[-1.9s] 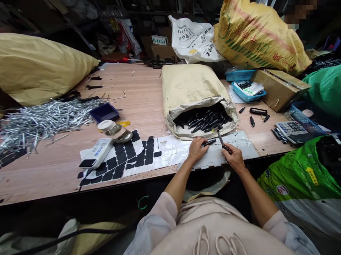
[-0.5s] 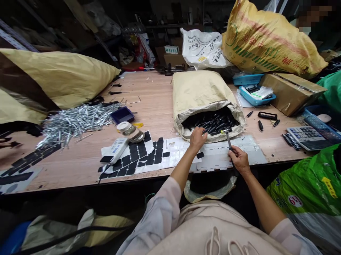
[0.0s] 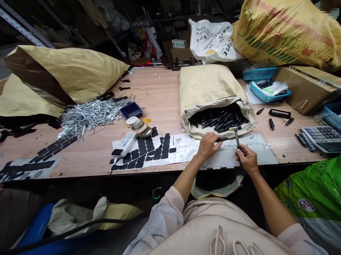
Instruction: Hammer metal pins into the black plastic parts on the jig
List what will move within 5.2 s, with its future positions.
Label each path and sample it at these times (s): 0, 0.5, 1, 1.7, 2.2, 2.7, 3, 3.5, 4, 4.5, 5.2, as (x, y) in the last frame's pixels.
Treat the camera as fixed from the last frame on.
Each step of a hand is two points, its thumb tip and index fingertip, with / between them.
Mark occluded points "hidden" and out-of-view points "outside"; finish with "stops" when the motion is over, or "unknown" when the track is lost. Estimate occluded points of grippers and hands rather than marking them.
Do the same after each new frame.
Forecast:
small hammer: (238, 142) (238, 145) (234, 151) (232, 146) (236, 142) (235, 141) (235, 142) (235, 140) (236, 141) (233, 152) (228, 155)
black plastic part: (221, 140) (220, 146) (220, 145) (220, 146) (225, 172) hidden hidden hidden hidden hidden hidden
left hand: (221, 141)/(220, 138) (221, 148)/(220, 145) (220, 147)/(220, 144) (221, 148)/(220, 145) (224, 175)/(224, 169) (222, 166)/(222, 162) (207, 128)/(207, 124) (204, 126)/(202, 126) (220, 150)/(220, 145) stops
right hand: (237, 150)/(237, 145) (237, 155)/(237, 148) (235, 163)/(234, 155) (234, 156)/(233, 150) (235, 149)/(235, 143) (235, 149)/(234, 144) (235, 148)/(234, 143) (235, 147)/(234, 143) (236, 148)/(235, 143) (236, 164)/(234, 158) (231, 165)/(229, 159)

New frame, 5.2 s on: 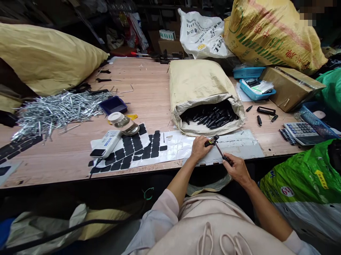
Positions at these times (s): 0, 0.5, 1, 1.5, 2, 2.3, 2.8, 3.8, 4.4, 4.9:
small hammer: (220, 151) (229, 138) (228, 137) (228, 138) (229, 138) (229, 137) (226, 145) (223, 144) (229, 138) (228, 138)
black plastic part: hidden hidden hidden hidden hidden (211, 139) (210, 142) (210, 142) (218, 167) hidden
left hand: (211, 146)/(211, 143) (212, 145)/(210, 143) (210, 181)/(210, 178) (205, 131)/(208, 128) (201, 119)/(200, 119) (211, 141)/(210, 140) (211, 144)/(210, 141) (211, 144)/(210, 141) (218, 171)/(218, 166) (217, 159)/(217, 159)
right hand: (223, 160)/(221, 154) (228, 145)/(228, 141) (228, 145)/(227, 141) (228, 145)/(227, 141) (229, 145)/(227, 141) (229, 145)/(227, 141) (228, 154)/(227, 148) (225, 153)/(224, 147) (229, 145)/(228, 141) (228, 145)/(227, 141)

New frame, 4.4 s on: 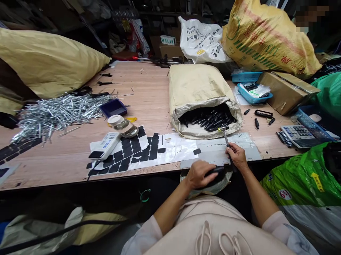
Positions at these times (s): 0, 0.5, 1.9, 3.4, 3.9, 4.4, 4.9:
small hammer: (227, 141) (226, 141) (225, 148) (230, 140) stops
left hand: (215, 174)/(215, 169) (215, 162)/(215, 161) (211, 148)/(211, 144) (212, 147)/(212, 143) (212, 186)/(214, 178) (210, 129)/(209, 126) (213, 148)/(213, 145)
right hand: (227, 148)/(226, 144) (226, 148)/(225, 143) (227, 158)/(226, 152) (229, 146)/(229, 142) stops

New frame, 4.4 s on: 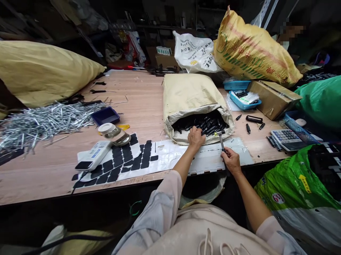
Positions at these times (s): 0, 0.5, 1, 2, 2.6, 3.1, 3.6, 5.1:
small hammer: (222, 145) (222, 145) (218, 158) (216, 157) (223, 145) (223, 145) (222, 144) (219, 159)
left hand: (204, 135)/(203, 132) (206, 154)/(207, 151) (207, 153)/(207, 150) (207, 153)/(207, 150) (208, 161)/(207, 158) (203, 189)/(205, 185) (203, 132)/(201, 131) (207, 154)/(206, 151)
right hand: (222, 152)/(221, 148) (222, 151)/(221, 148) (221, 168)/(220, 162) (218, 166)/(217, 160) (223, 150)/(222, 147) (222, 151)/(222, 147) (222, 151)/(221, 147) (221, 169)/(220, 163)

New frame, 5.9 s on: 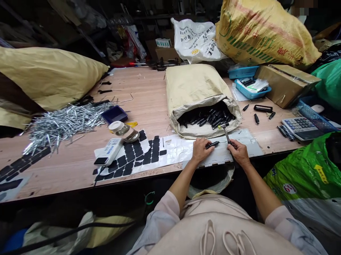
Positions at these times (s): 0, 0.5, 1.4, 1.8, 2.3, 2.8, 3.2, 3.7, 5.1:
small hammer: (228, 137) (228, 138) (227, 138) (228, 138) (226, 150) (224, 151) (224, 142) (227, 135) (228, 134)
left hand: (213, 148)/(212, 145) (208, 187)/(208, 182) unknown
right hand: (227, 145)/(227, 141) (228, 145)/(227, 141) (228, 145)/(227, 141) (228, 145)/(227, 141) (229, 160)/(228, 154) (227, 162)/(226, 156) (227, 151)/(226, 146) (227, 142)/(226, 140) (229, 141)/(228, 139)

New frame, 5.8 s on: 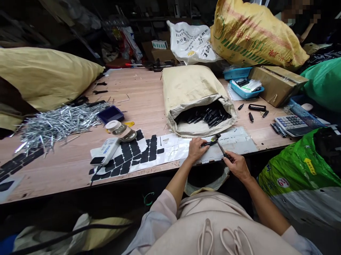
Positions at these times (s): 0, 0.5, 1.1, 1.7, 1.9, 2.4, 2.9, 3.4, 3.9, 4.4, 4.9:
small hammer: (221, 147) (219, 147) (224, 136) (224, 136) (224, 137) (224, 136) (224, 136) (225, 136) (224, 144) (222, 145) (225, 134)
left hand: (208, 146)/(208, 143) (208, 146)/(208, 144) (208, 146)/(207, 144) (208, 178)/(209, 173) (210, 175)/(211, 171) (199, 121)/(198, 120) (198, 124)/(197, 122) (209, 144)/(209, 140) stops
right hand: (224, 157)/(223, 152) (223, 158)/(220, 153) (224, 144)/(224, 140) (224, 143)/(223, 140) (224, 144)/(223, 140) (225, 143)/(223, 140) (225, 143)/(223, 140) (225, 143)/(224, 139) (226, 155)/(225, 149) (224, 155)/(223, 150) (225, 142)/(225, 138)

